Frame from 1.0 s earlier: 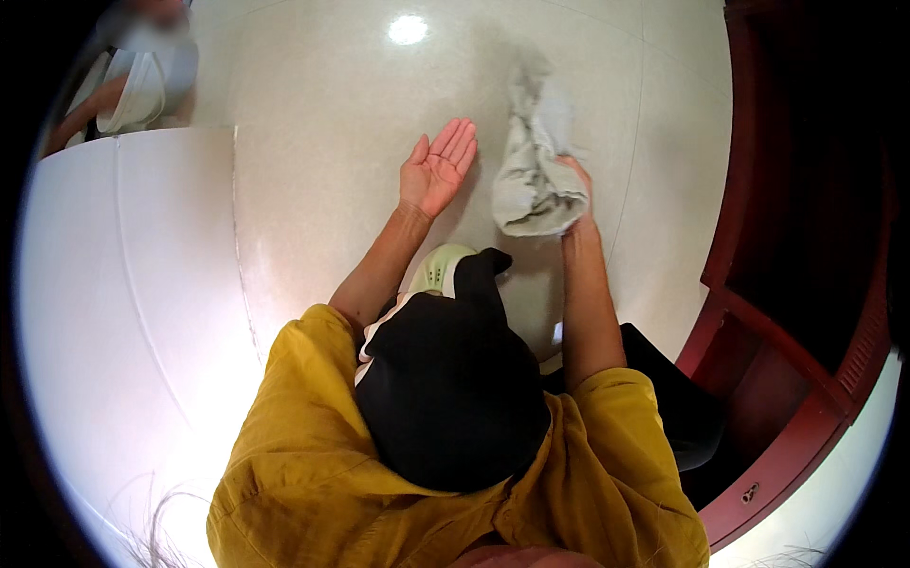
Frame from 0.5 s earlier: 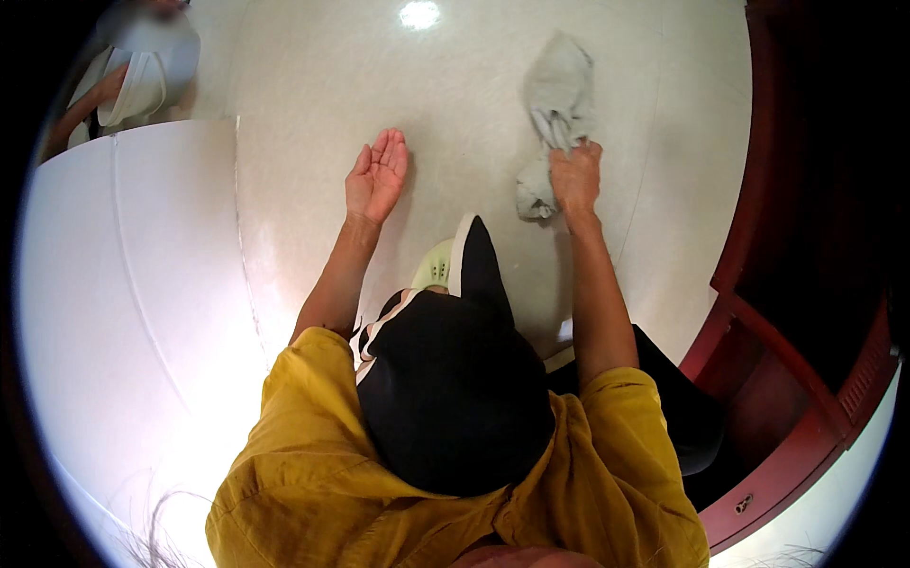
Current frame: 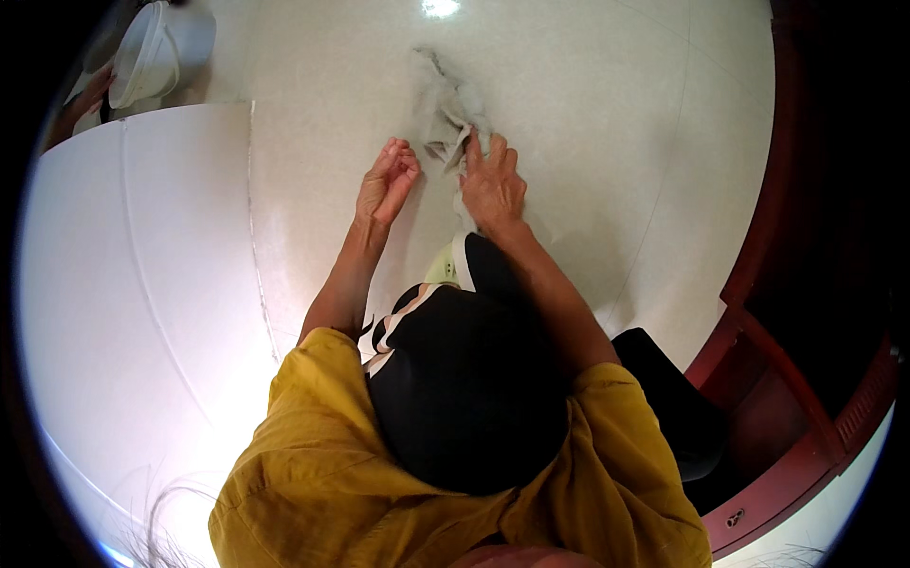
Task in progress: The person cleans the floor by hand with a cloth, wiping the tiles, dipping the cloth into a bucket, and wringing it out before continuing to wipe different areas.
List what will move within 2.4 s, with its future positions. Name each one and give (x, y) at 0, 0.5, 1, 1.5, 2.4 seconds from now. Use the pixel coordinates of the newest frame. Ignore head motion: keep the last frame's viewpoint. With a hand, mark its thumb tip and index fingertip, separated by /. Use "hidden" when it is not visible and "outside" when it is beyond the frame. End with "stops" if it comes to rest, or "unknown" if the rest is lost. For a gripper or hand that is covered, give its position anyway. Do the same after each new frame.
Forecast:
light grey cleaning cloth: (452, 121) (628, 103) (579, 44) (373, 52) (512, 170)
left hand: (391, 148)/(393, 139) (373, 148)/(377, 141) (356, 148)/(375, 156) (377, 157)/(395, 168) (489, 160)/(490, 124)
right hand: (466, 170)/(475, 132) (633, 101)/(645, 108) (563, 63)/(586, 45) (390, 78)/(384, 61) (529, 161)/(509, 159)

